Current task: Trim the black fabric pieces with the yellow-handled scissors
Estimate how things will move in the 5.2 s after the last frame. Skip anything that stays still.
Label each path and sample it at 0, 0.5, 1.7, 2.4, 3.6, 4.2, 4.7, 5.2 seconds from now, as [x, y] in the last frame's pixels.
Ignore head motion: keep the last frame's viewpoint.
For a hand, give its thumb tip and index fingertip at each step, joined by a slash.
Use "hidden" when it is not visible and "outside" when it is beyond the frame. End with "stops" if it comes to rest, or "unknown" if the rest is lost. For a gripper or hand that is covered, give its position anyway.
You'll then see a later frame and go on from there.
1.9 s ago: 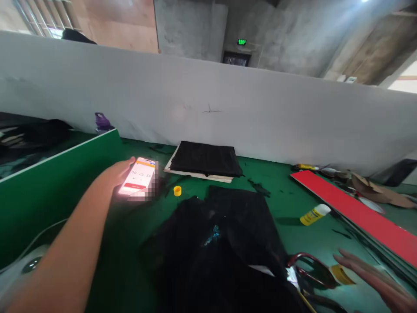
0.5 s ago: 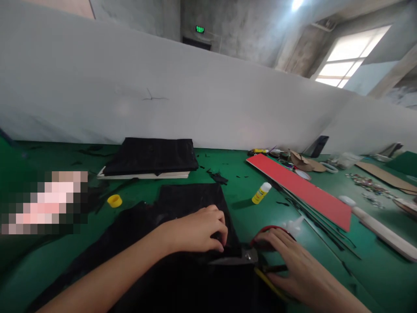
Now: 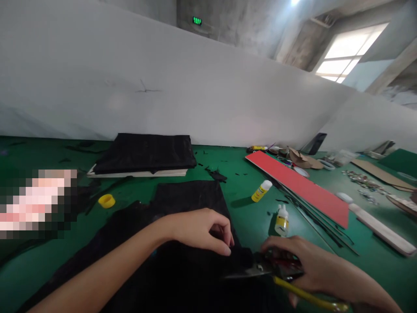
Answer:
yellow-and-red-handled scissors: [268, 270] [271, 262] [270, 267] [320, 217] [300, 244] [275, 244] [269, 242] [261, 244]
white glue bottle with nozzle: [282, 221] [282, 221] [282, 221] [282, 221] [276, 257] [260, 257] [256, 258] [252, 253]
black fabric strip: [238, 255] [238, 251] [232, 248] [233, 244] hidden hidden hidden hidden
left hand: [231, 254]/[226, 249] [231, 249]/[226, 246] [230, 245]/[224, 243] [228, 243]/[222, 242] [274, 258]/[269, 248] [257, 217]/[240, 220] [259, 225]/[242, 223] [249, 232]/[238, 228]
right hand: [286, 304]/[263, 262] [284, 289]/[267, 259] [285, 297]/[271, 270] [309, 214]/[314, 203] [278, 255]/[306, 206] [256, 259]/[293, 213] [253, 262]/[284, 212] [250, 260]/[282, 215]

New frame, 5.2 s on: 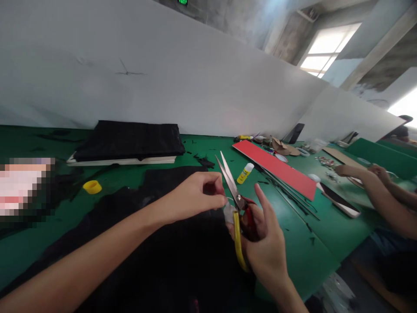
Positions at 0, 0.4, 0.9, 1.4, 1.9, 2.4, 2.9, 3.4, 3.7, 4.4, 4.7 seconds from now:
yellow-and-red-handled scissors: [238, 209] [236, 205] [236, 206] [261, 193] [252, 200] [279, 178] [275, 183] [327, 179] [304, 221] [270, 230] [278, 229]
white glue bottle with nozzle: [230, 216] [228, 212] [229, 214] [253, 202] [238, 207] [256, 189] stops
left hand: [228, 200]/[219, 198] [227, 200]/[225, 199] [230, 202]/[227, 200] [222, 205]/[222, 199] [240, 221]/[242, 206] [240, 215]/[234, 190] [224, 211]/[222, 201] [209, 223]/[206, 219] [207, 222]/[207, 216] [216, 216]/[214, 216] [215, 214]/[212, 213]
right hand: [230, 225]/[256, 186] [232, 225]/[255, 185] [230, 224]/[251, 187] [254, 204]/[274, 180] [243, 215]/[260, 179] [262, 190]/[283, 165] [263, 191]/[284, 171] [310, 185]/[322, 176] [299, 212]/[309, 187] [279, 257]/[255, 221] [292, 257]/[263, 219]

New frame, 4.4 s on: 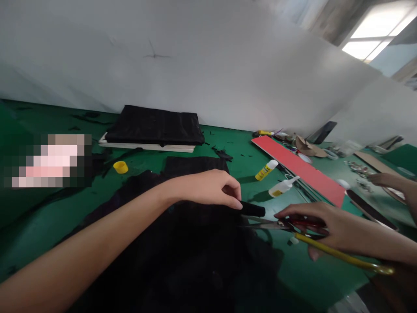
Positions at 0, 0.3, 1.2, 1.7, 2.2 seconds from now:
yellow-and-red-handled scissors: [295, 230] [304, 230] [275, 226] [274, 228] [274, 238]
right hand: [304, 258]/[277, 218] [319, 261]/[285, 218] [281, 249]/[275, 230] [283, 257]/[270, 233] [289, 278]/[261, 237]

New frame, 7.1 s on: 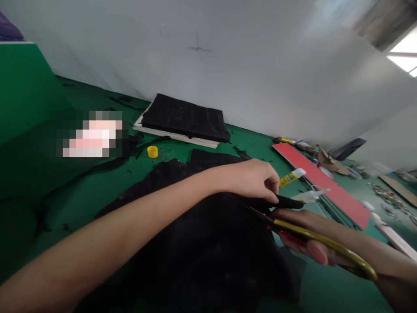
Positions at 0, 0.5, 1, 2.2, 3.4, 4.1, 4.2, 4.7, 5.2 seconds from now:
yellow-and-red-handled scissors: hidden [277, 226] [296, 236] [342, 223] [289, 215] [299, 215] [300, 214] [286, 170] [266, 153]
black fabric-covered board: [215, 163] [215, 163] [215, 163] [231, 181] [230, 195] [223, 194] [223, 194] [219, 195] [228, 192]
black fabric strip: [284, 203] [287, 205] [273, 191] [267, 216] [285, 207] stops
left hand: [279, 203]/[274, 201] [280, 205]/[275, 202] [270, 187]/[265, 188] [256, 219]/[254, 218] [256, 164]/[249, 161] [271, 179]/[259, 163] [271, 176]/[260, 159] [198, 149]/[186, 145] [220, 129]/[214, 130]

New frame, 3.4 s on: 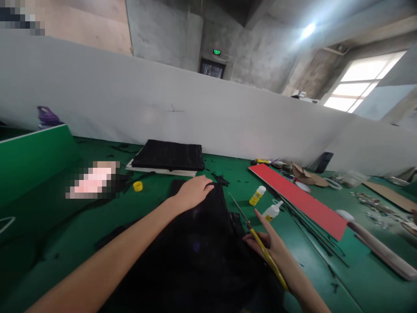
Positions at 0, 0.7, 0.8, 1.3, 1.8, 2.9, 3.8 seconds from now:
yellow-and-red-handled scissors: [252, 231] [261, 231] [260, 230] [240, 191] [227, 178] [285, 131] [218, 131]
black fabric-covered board: [199, 217] [199, 219] [199, 219] [199, 221] [197, 215] [205, 178] [198, 183]
left hand: [217, 189]/[217, 186] [237, 200]/[232, 187] [236, 197]/[231, 183] [176, 181]/[170, 178] [184, 166]/[180, 167] [185, 137]/[189, 146] [186, 139]/[193, 143]
right hand: [246, 236]/[253, 210] [254, 234]/[262, 215] [253, 234]/[261, 216] [233, 193]/[237, 188] [220, 175]/[223, 179] [266, 139]/[280, 121] [214, 149]/[220, 128]

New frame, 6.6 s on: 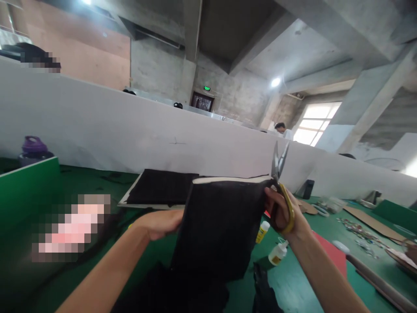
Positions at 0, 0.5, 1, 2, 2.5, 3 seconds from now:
yellow-and-red-handled scissors: [279, 186] hidden hidden [301, 213] [345, 206] [331, 196]
black fabric-covered board: [222, 228] [257, 247] [233, 234] [232, 214] [224, 214] [224, 213]
left hand: [198, 202]/[208, 218] [225, 206]/[216, 193] [205, 195]/[203, 186] [212, 201]/[210, 200] [211, 199]/[206, 197] [209, 200]/[205, 196]

